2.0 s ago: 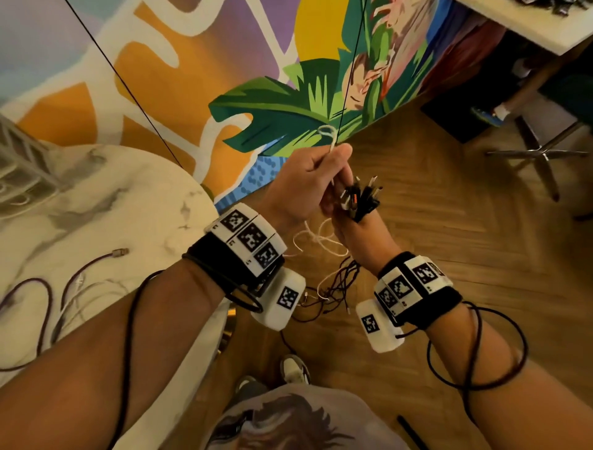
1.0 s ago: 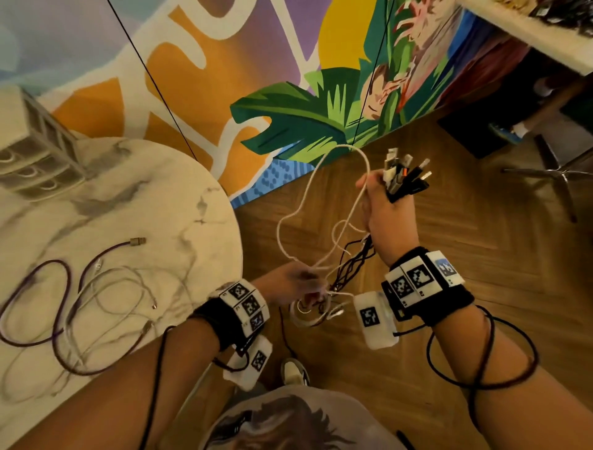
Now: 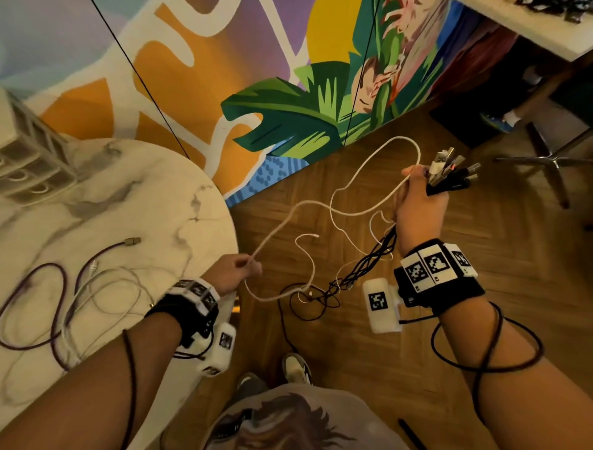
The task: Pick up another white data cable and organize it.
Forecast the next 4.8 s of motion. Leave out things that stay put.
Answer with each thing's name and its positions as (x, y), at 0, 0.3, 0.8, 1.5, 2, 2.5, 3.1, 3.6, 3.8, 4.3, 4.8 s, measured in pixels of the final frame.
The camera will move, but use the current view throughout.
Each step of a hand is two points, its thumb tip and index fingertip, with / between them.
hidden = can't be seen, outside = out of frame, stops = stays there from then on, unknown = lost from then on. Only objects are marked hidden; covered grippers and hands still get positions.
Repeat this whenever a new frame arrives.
bundle of black and white cables: (447, 178) (455, 182) (441, 181) (451, 184) (454, 159) (401, 121) (372, 113) (366, 96) (358, 102) (322, 130) (317, 166)
white data cable: (332, 209) (343, 219) (367, 160) (322, 226) (322, 279) hidden hidden hidden hidden hidden hidden
left hand: (258, 258)/(259, 272) (262, 259)/(251, 264) (389, 215)/(386, 211) (296, 204)/(302, 224) (327, 251)/(328, 240) (394, 171)/(386, 185) (366, 112)/(323, 132) (348, 87)/(311, 110) (334, 94)/(308, 113) (336, 151)/(320, 180) (307, 222)/(313, 210)
right hand: (417, 169)/(406, 175) (424, 174)/(412, 180) (406, 169)/(391, 178) (420, 172)/(400, 194) (418, 143)/(401, 178) (368, 134)/(361, 140) (345, 236)/(348, 249) (387, 202)/(380, 204) (357, 215)/(360, 234) (324, 211)/(311, 192) (270, 171)/(293, 198)

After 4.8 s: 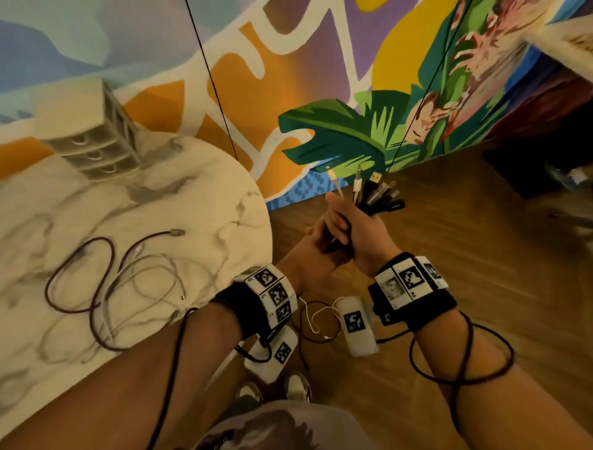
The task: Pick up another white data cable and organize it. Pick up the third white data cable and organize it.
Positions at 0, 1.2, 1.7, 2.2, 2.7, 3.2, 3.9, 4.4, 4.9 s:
bundle of black and white cables: (372, 199) (266, 241) (272, 251) (273, 257) (277, 267) (244, 253) (260, 232) (296, 215) (203, 239)
white data cable: (148, 271) (148, 271) (148, 271) (148, 271) (162, 272) (128, 294) (202, 294) (183, 247) (113, 261)
left hand: (349, 252)/(358, 241) (277, 237)/(278, 214) (272, 244)/(270, 241) (233, 235)/(237, 231) (214, 310)/(222, 301) (211, 238)/(216, 232) (190, 305)/(190, 312) (83, 259)/(91, 263) (171, 257)/(176, 251)
right hand: (325, 196)/(344, 228) (236, 261)/(225, 249) (254, 268)/(244, 262) (247, 262)/(251, 280) (246, 271)/(227, 276) (213, 261)/(212, 270) (226, 226)/(230, 258) (268, 195)/(269, 230) (168, 243)/(157, 250)

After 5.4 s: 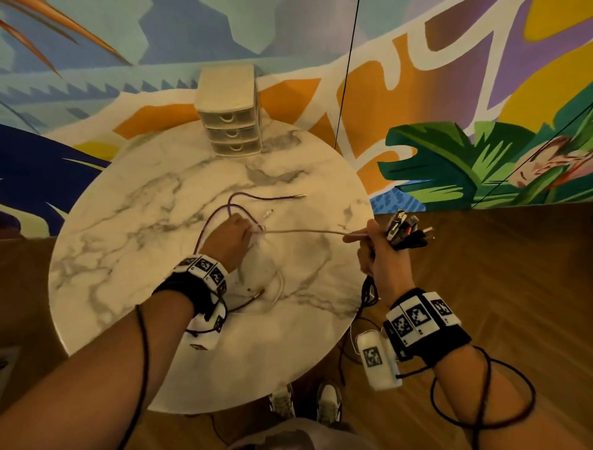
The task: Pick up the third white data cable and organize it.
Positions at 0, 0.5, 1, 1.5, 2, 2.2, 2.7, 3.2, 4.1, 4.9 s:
bundle of black and white cables: (406, 235) (457, 231) (468, 240) (483, 248) (493, 261) (506, 268) (576, 285) (587, 270) (543, 188) (548, 194)
white data cable: (287, 231) (292, 213) (294, 254) (321, 257) (385, 294) (471, 284) (490, 280) hidden hidden hidden
left hand: (250, 224)/(248, 230) (203, 207)/(206, 209) (185, 195)/(189, 199) (198, 235)/(201, 248) (381, 338)/(372, 308) (457, 272)/(430, 274) (417, 283)/(406, 287) (525, 294)/(533, 288) outside/(589, 211) (574, 210)/(545, 221)
right hand: (372, 221)/(348, 238) (421, 209)/(396, 231) (439, 216)/(418, 229) (455, 221)/(423, 237) (451, 240)/(424, 262) (459, 247)/(450, 270) (523, 250)/(509, 298) (530, 241)/(482, 257) (469, 322)/(475, 342) (467, 298)/(484, 318)

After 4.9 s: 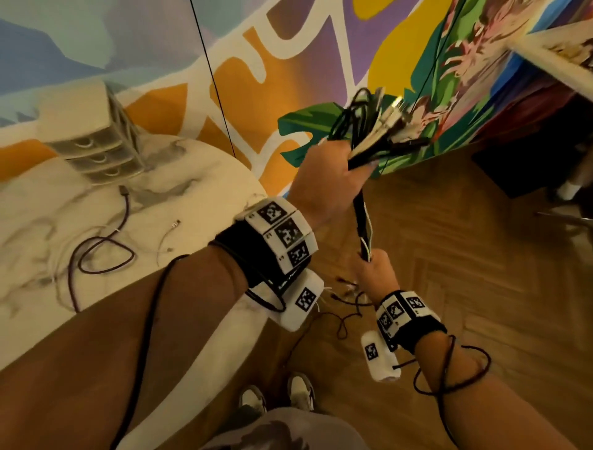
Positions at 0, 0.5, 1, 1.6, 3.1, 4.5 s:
bundle of black and white cables: (366, 148) (347, 100) (345, 178) (312, 132) (287, 270) (276, 241)
purple data cable: (80, 249) (80, 249) (80, 249) (80, 249) (80, 249) (185, 257)
left hand: (373, 156)/(359, 172) (354, 102)/(354, 109) (356, 185)/(350, 186) (319, 139)/(298, 168) (299, 267)/(294, 246) (80, 293)/(87, 294)
right hand: (349, 256)/(362, 268) (352, 253)/(356, 267) (344, 241)/(337, 208) (363, 289)/(365, 288) (268, 285)/(264, 282) (256, 241)/(252, 266)

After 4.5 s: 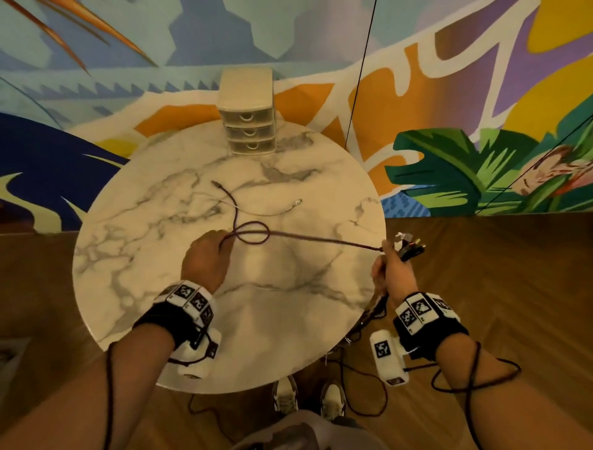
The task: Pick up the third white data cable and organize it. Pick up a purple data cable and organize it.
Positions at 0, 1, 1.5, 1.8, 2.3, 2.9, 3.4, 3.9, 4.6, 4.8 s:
bundle of black and white cables: (406, 249) (389, 230) (352, 224) (367, 223) (340, 229) (344, 249) (369, 222) (379, 228) (436, 230) (467, 236)
purple data cable: (296, 236) (305, 249) (306, 258) (301, 256) (308, 235) (322, 257) (341, 296) (331, 299) (331, 309) (320, 286)
left hand: (232, 238)/(232, 241) (249, 263)/(243, 273) (267, 283)/(263, 287) (238, 272)/(235, 284) (275, 250)/(267, 261) (255, 197)/(255, 197) (340, 203)/(345, 198) (367, 208)/(367, 197) (342, 274)/(363, 264) (318, 331)/(323, 321)
right hand: (383, 242)/(375, 264) (367, 228)/(362, 233) (332, 229)/(332, 241) (352, 229)/(348, 244) (321, 232)/(326, 247) (331, 258)/(344, 277) (339, 230)/(332, 242) (349, 227)/(347, 241) (404, 218)/(396, 247) (432, 222)/(408, 215)

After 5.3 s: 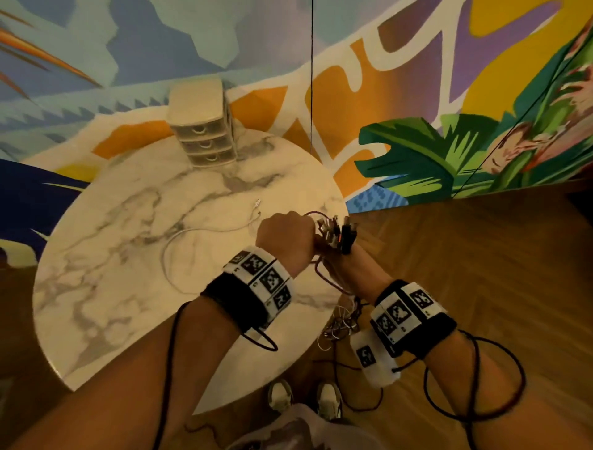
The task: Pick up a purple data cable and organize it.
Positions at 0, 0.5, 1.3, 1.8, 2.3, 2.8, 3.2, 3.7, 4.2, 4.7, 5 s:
bundle of black and white cables: (339, 237) (455, 212) (522, 254) (520, 268) (558, 262) (512, 206) (508, 229) (487, 242) (510, 194) (494, 151) (492, 134)
purple data cable: (320, 269) (318, 222) (419, 288) (464, 263) (466, 327) hidden hidden hidden (514, 195) (515, 154) (521, 130)
left hand: (309, 235)/(302, 236) (267, 232)/(267, 241) (411, 285)/(400, 249) (466, 271)/(468, 279) (503, 314)/(510, 295) (522, 238)/(509, 251) (525, 232)/(497, 233) (511, 244)/(466, 236) (522, 203)/(496, 210) (535, 157)/(498, 149) (531, 134)/(505, 138)
right hand: (313, 239)/(309, 249) (431, 189)/(419, 184) (488, 239)/(461, 242) (487, 255)/(462, 259) (513, 239)/(496, 269) (456, 261)/(453, 279) (429, 298)/(441, 313) (446, 276)/(450, 287) (436, 263)/(452, 278) (424, 293)/(425, 305) (440, 286)/(438, 298)

